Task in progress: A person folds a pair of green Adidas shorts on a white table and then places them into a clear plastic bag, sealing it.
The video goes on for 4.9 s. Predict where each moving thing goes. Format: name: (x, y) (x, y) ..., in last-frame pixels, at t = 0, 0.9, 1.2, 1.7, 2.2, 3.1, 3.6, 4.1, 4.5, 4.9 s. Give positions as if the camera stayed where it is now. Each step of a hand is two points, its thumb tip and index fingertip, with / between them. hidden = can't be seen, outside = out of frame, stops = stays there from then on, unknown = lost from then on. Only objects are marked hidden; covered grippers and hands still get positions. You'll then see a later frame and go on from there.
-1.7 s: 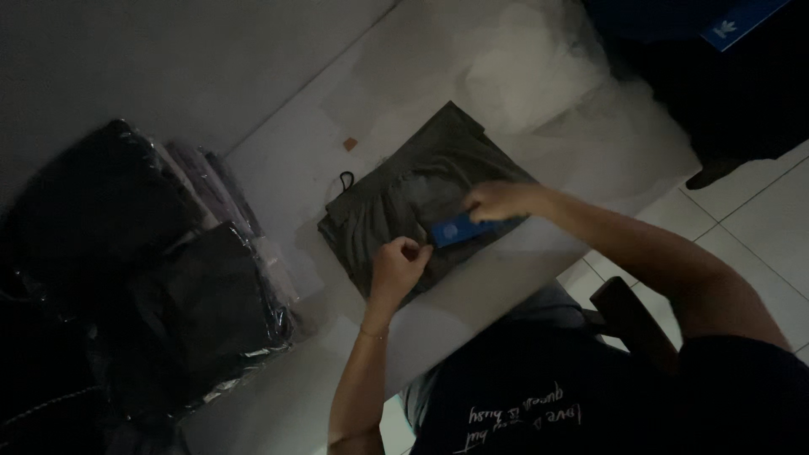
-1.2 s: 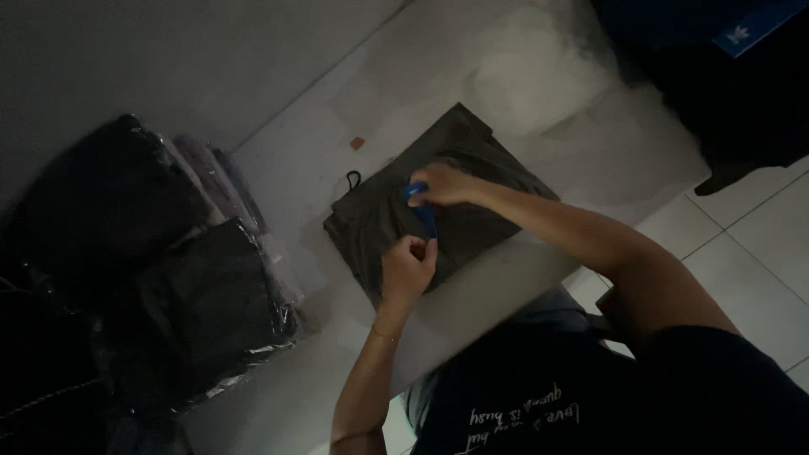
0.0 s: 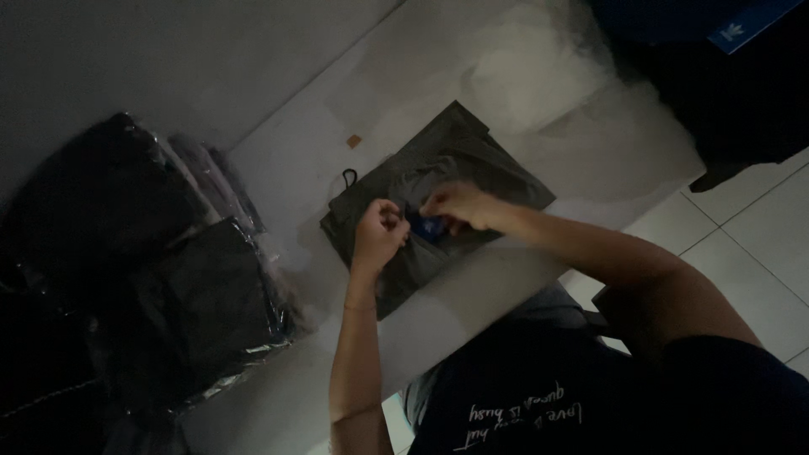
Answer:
clear plastic bag: hidden hidden hidden hidden hidden hidden (498, 63) (445, 132) (398, 230) (396, 252)
left hand: (404, 225)/(399, 213) (418, 232)/(415, 222) (417, 232)/(414, 223) (431, 240)/(413, 219) (441, 251)/(417, 225) (478, 69)/(455, 55) (484, 43)/(478, 31) (390, 180)/(396, 173) (317, 267)/(326, 255) (332, 253)/(333, 236)
right hand: (421, 209)/(429, 211) (412, 215)/(414, 208) (413, 222)/(407, 215) (411, 214)/(399, 202) (427, 178)/(420, 159) (485, 70)/(493, 51) (498, 55)/(499, 41) (465, 89)/(470, 73) (419, 172)/(425, 131) (414, 199)/(419, 159)

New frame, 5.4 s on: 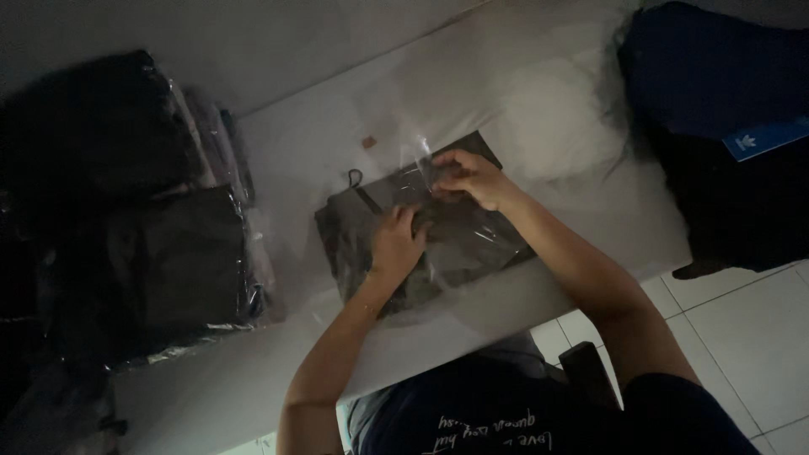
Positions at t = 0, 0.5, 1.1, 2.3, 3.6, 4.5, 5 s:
olive green shorts: (426, 225) (426, 225) (426, 225) (426, 225) (477, 199) (542, 187) (547, 142)
clear plastic bag: (436, 227) (429, 230) (384, 259) (390, 239) (371, 225) stops
left hand: (423, 229)/(416, 211) (397, 356)/(395, 313) (264, 323)/(276, 327) (376, 302)/(372, 294) (479, 257)/(475, 236) (377, 237)/(378, 236) (467, 226)/(453, 217)
right hand: (441, 185)/(434, 164) (464, 166)/(445, 152) (465, 172)/(467, 180) (477, 187)/(503, 173) (519, 203)/(511, 176) (564, 188)/(568, 159) (582, 161)/(580, 137)

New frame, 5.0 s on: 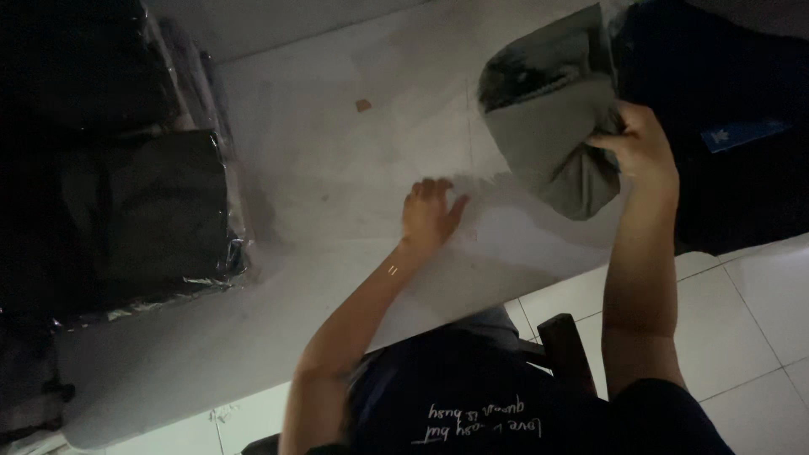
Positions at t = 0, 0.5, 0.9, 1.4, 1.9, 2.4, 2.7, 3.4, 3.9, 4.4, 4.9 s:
olive green shorts: (554, 116) (539, 141) (488, 189) (476, 234) (438, 215) (388, 186) (371, 193) (391, 144) (392, 154) (413, 147) (433, 148)
clear plastic bag: (367, 183) (364, 183) (357, 189) (346, 200) (347, 201) (342, 165) (339, 170) (414, 167) (430, 159) (440, 169) (446, 170)
left hand: (463, 198)/(448, 189) (443, 196)/(437, 204) (399, 205)/(403, 200) (386, 212)/(390, 206) (436, 237)/(434, 231) (471, 240)/(466, 220) (434, 205)/(416, 189) (354, 219)/(317, 199) (447, 257)/(374, 229) (459, 236)/(462, 217) (467, 265)/(464, 249)
right hand: (584, 139)/(583, 116) (566, 156)/(567, 129) (500, 187)/(497, 162) (487, 214)/(457, 221) (458, 197)/(434, 184) (460, 253)/(427, 230) (392, 226)/(400, 201) (448, 163)/(446, 134) (414, 160)/(384, 126) (442, 134)/(446, 105) (430, 156)/(434, 128)

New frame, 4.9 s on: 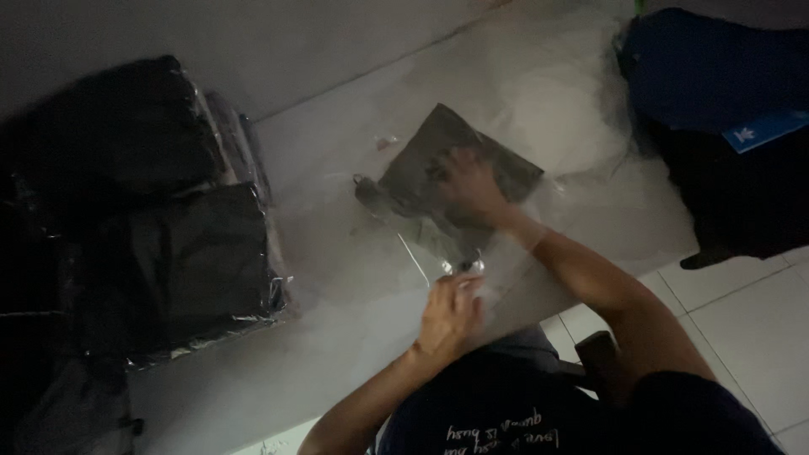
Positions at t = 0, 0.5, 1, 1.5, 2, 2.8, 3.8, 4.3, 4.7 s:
olive green shorts: (445, 181) (443, 191) (439, 192) (426, 178) (414, 171) (412, 166) (412, 165) (410, 181) (408, 181)
clear plastic bag: (455, 202) (455, 210) (455, 214) (449, 208) (439, 201) (430, 193) (433, 187) (434, 198) (439, 199)
left hand: (485, 292)/(479, 277) (449, 309)/(450, 302) (525, 325)/(497, 282) (532, 325)/(486, 282) (502, 295)/(498, 293) (482, 266)/(487, 265) (492, 261)/(495, 262) (502, 273)/(496, 266) (446, 262)/(428, 227)
right hand: (443, 188)/(444, 161) (416, 276)/(402, 258) (453, 275)/(440, 221) (431, 245)/(421, 203) (419, 222)/(413, 193) (346, 217)/(331, 202) (411, 172)/(410, 151) (414, 254)/(393, 224) (437, 188)/(444, 151)

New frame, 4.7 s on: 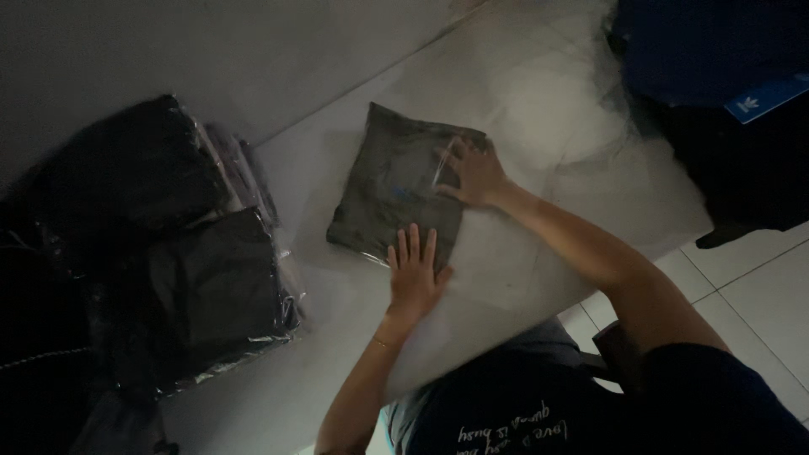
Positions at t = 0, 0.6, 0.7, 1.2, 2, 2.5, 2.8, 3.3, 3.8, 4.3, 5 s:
olive green shorts: (407, 187) (410, 196) (410, 199) (409, 195) (408, 200) (419, 254) (439, 262) (447, 268) stops
clear plastic bag: (440, 202) (436, 220) (438, 223) (443, 224) (435, 245) (399, 209) (420, 227) (431, 239) (430, 238) (428, 232) (431, 240)
left hand: (452, 265)/(431, 231) (396, 245)/(390, 228) (395, 244)/(379, 219) (398, 247)/(382, 222) (376, 287)/(381, 276) (307, 246)/(317, 248) (329, 241)/(332, 249) (356, 246)/(348, 249) (360, 234)/(353, 238) (360, 239)/(349, 241) (409, 258)/(384, 234)
right hand: (437, 191)/(440, 153) (445, 216)/(448, 185) (439, 226)/(437, 197) (466, 334)/(450, 306) (506, 165)/(497, 171) (477, 141)/(479, 159) (455, 162)/(467, 163) (454, 189)/(468, 169) (462, 164)/(467, 168) (463, 164)/(468, 165) (440, 242)/(425, 220)

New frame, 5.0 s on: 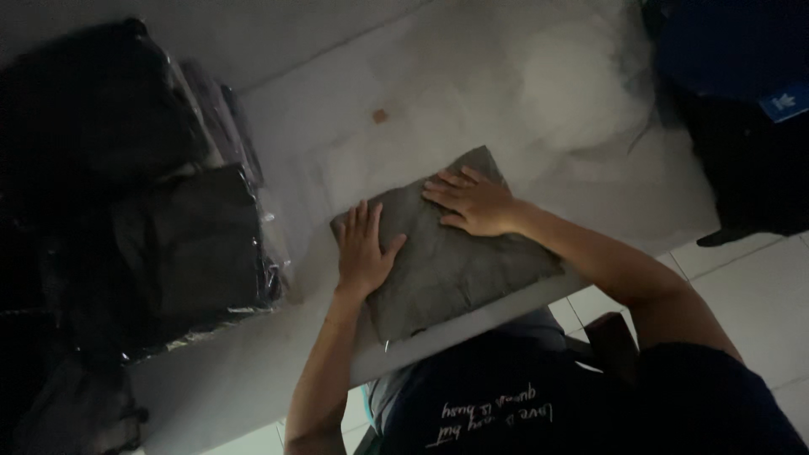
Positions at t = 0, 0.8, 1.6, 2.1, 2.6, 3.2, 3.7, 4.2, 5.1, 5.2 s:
olive green shorts: (442, 246) (444, 250) (459, 245) (431, 243) (388, 217) (383, 207) stops
clear plastic bag: (430, 217) (435, 229) (451, 211) (442, 208) (426, 206) (418, 201) (421, 203) (421, 204) stops
left hand: (405, 236)/(380, 207) (433, 201)/(429, 184) (401, 176)/(370, 148) (407, 301)/(421, 257) (398, 259)/(364, 224) (380, 238)/(353, 204) (386, 241)/(364, 208) (387, 240)/(364, 208) (454, 285)/(454, 258) (453, 282)/(450, 263)
right hand: (440, 221)/(425, 195) (470, 155)/(478, 144) (484, 143)/(482, 139) (516, 150)/(528, 91) (492, 175)/(505, 151) (510, 168)/(514, 162) (519, 174)/(540, 156) (521, 144)/(519, 154) (440, 202)/(431, 200) (438, 201)/(431, 200)

